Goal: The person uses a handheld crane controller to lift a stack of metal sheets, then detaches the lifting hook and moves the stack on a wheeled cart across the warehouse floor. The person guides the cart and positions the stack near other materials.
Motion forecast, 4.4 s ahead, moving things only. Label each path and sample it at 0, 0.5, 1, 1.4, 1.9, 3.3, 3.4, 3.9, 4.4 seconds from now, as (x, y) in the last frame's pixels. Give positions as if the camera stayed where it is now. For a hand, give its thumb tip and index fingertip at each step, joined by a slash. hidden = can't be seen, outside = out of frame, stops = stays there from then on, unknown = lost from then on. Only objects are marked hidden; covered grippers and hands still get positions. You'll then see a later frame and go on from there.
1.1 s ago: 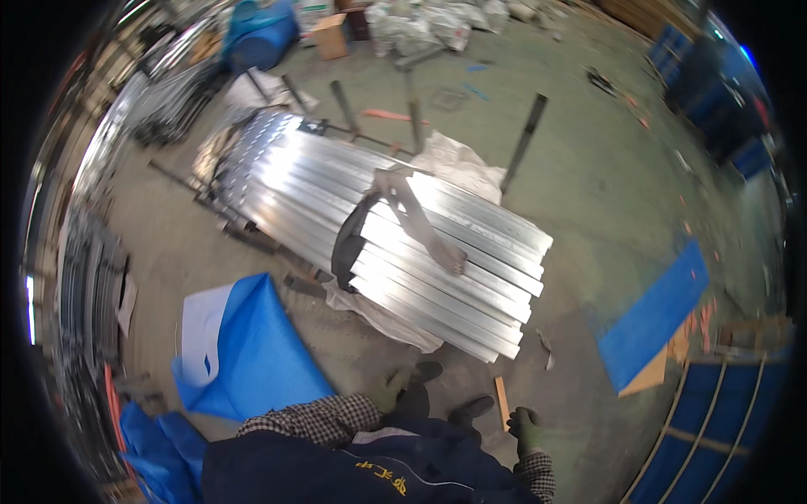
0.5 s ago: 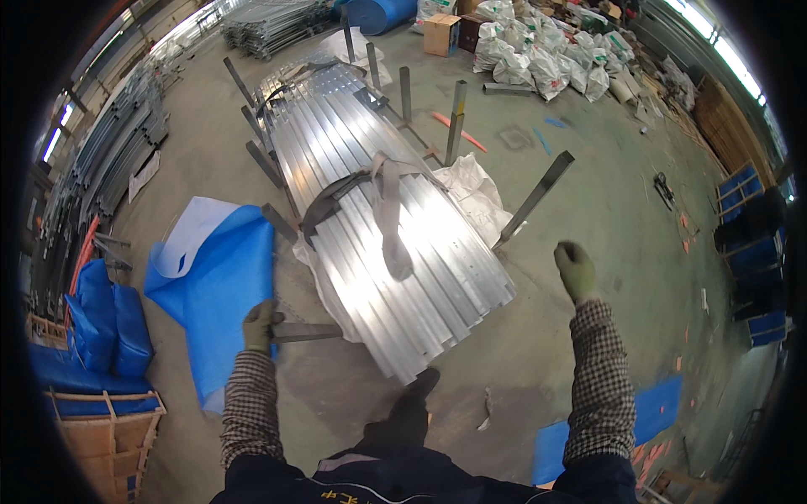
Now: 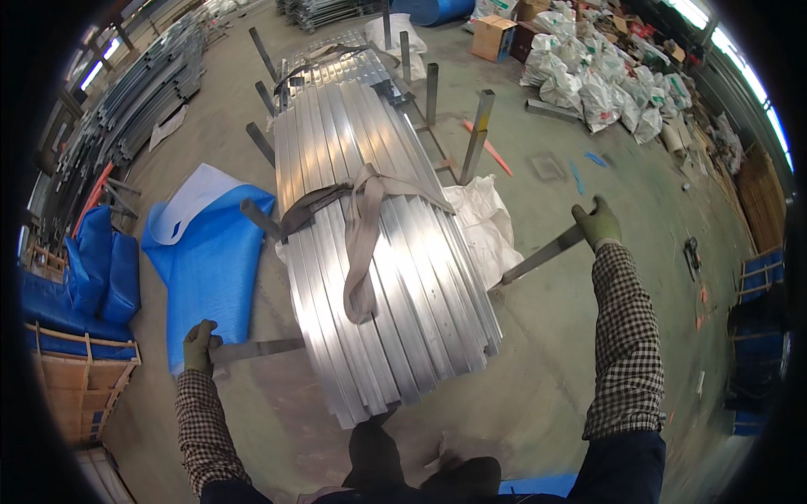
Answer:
wheeled cart loaded with strapped metal profiles: (359, 214) (392, 201) (426, 160) (432, 137) (433, 105) (340, 58) (337, 60) (312, 61) (298, 59)
left hand: (209, 320)/(214, 326) (198, 344)/(203, 347) (240, 355)/(242, 354) (290, 337)/(291, 336) (310, 291)/(307, 296) (239, 128)/(239, 139) (236, 126)/(236, 137) (214, 125)/(215, 133) (212, 116)/(213, 122)
right hand: (582, 206)/(599, 198) (583, 190)/(585, 195) (590, 148)/(593, 152) (584, 124)/(587, 128) (563, 98)/(567, 102) (463, 48)/(471, 51) (460, 47)/(467, 50) (421, 39)/(428, 42) (398, 32)/(405, 36)

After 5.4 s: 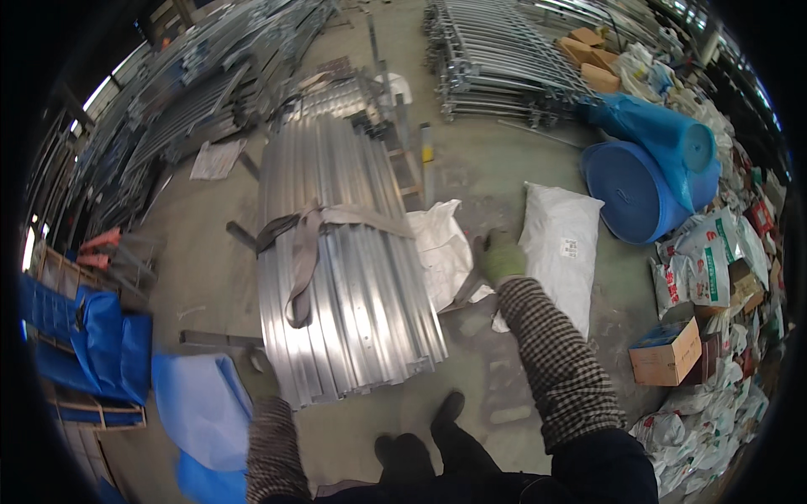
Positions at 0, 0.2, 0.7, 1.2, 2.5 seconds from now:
wheeled cart loaded with strapped metal profiles: (334, 220) (334, 202) (341, 173) (342, 151) (337, 91)
left hand: (256, 351)/(250, 346) (345, 321)/(343, 316) (439, 188)/(442, 197) (429, 189)/(432, 206) (376, 106)/(377, 116)
right hand: (479, 237)/(491, 239) (459, 225)/(469, 229) (435, 217)/(442, 212) (440, 206)/(441, 210) (497, 104)/(500, 111)

